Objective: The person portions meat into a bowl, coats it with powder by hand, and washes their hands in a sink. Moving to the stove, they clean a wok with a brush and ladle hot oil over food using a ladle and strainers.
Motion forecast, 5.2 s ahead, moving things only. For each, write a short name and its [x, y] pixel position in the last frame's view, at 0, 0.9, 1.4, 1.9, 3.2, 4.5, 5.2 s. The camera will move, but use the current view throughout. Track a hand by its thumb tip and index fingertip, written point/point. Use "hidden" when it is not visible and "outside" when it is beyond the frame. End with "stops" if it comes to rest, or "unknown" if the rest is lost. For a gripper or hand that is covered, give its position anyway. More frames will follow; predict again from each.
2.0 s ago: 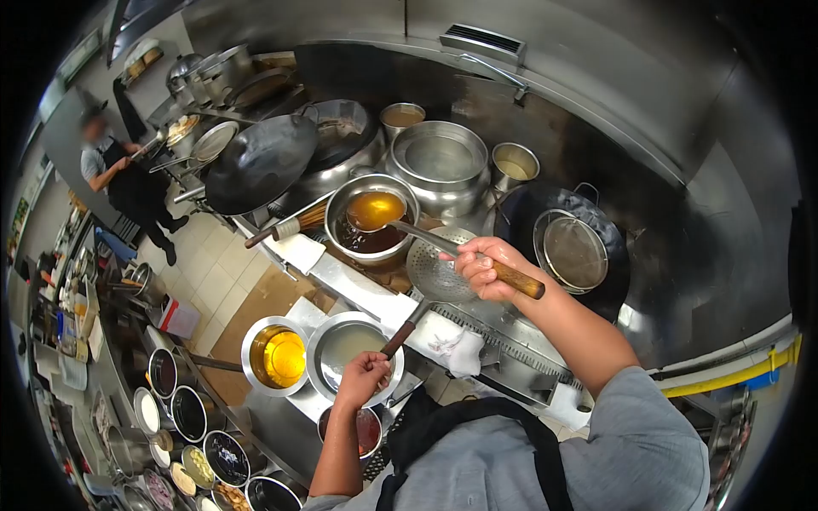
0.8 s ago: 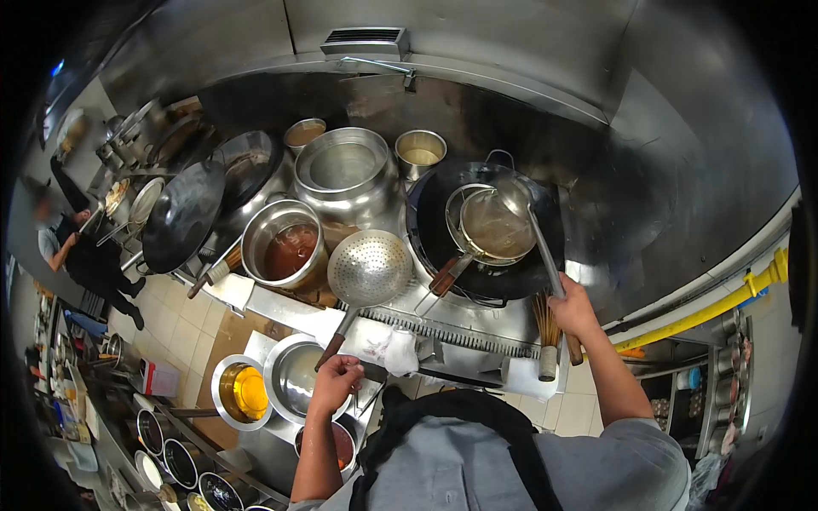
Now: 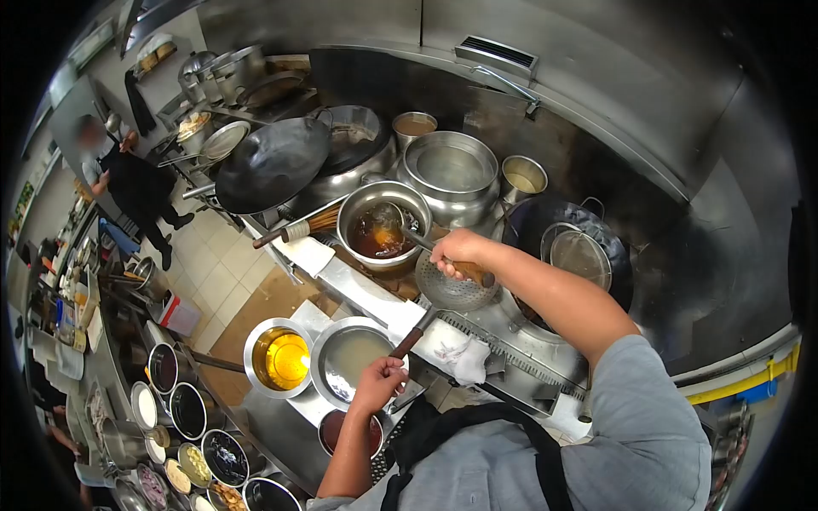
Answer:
steel ladle with wooden handle: [424, 243] [476, 253] [542, 279] [609, 314] [414, 245] [535, 283] [626, 306]
left hand: [404, 372]/[402, 364] [414, 374]/[411, 366] [431, 376]/[427, 369] [456, 384]/[448, 378] [397, 376]/[394, 370] [440, 381]/[439, 372] [461, 373]/[458, 363]
right hand: [435, 257]/[441, 263] [516, 270]/[497, 277] [579, 301]/[560, 304] [631, 336]/[613, 332] [430, 250]/[431, 256] [573, 306]/[554, 309] [634, 349]/[631, 332]

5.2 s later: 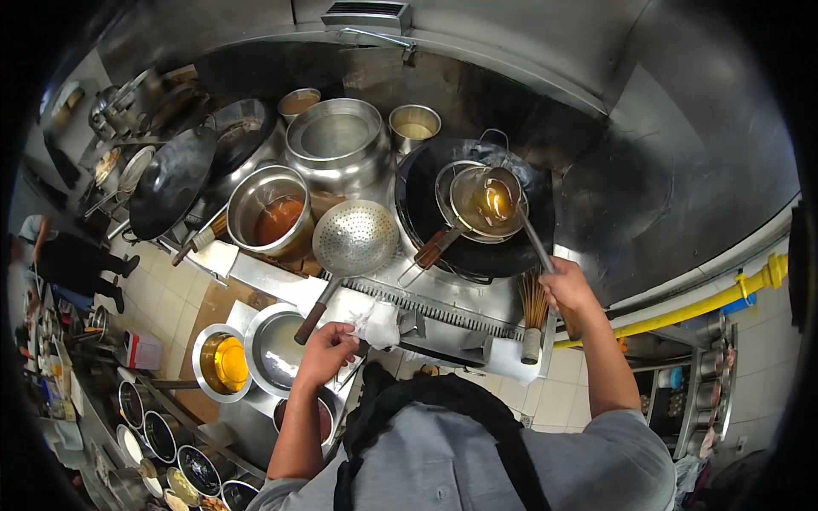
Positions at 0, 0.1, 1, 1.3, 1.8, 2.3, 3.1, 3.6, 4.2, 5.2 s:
steel ladle with wooden handle: [533, 239] [533, 234] [279, 224] [285, 223] [304, 223] [402, 224] [534, 232] [319, 204] [281, 223] [510, 225]
left hand: [355, 343]/[353, 333] [348, 345]/[345, 336] [300, 352]/[300, 344] [292, 347]/[292, 340] [313, 344]/[312, 335] [335, 353]/[333, 345] [352, 346]/[350, 338] [316, 350]/[315, 342] [296, 356]/[296, 348] [415, 255]/[415, 265]
right hand: [552, 285]/[547, 267] [551, 282]/[552, 257] [291, 229]/[296, 230] [310, 222]/[306, 231] [340, 229]/[329, 239] [456, 245]/[428, 251] [543, 279]/[541, 265] [353, 225]/[352, 215] [302, 221]/[303, 228] [550, 256]/[528, 253]

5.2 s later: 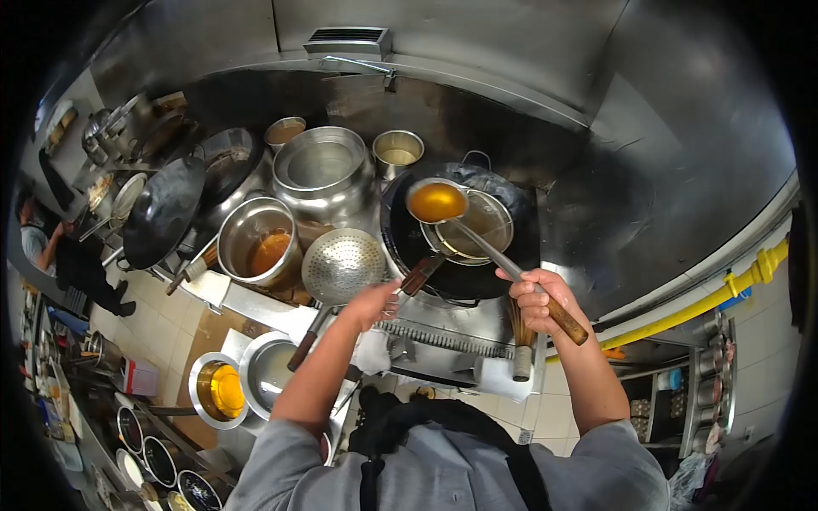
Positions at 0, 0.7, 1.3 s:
steel ladle with wooden handle: [486, 247] [568, 218] [478, 198]
stacked wire mesh strainers: [473, 229] [476, 207] [350, 183]
left hand: [397, 281]/[399, 290] [470, 280]/[468, 288] [338, 303]/[333, 303]
right hand: [527, 274]/[505, 272] [591, 273]/[583, 247] [480, 264]/[493, 217]

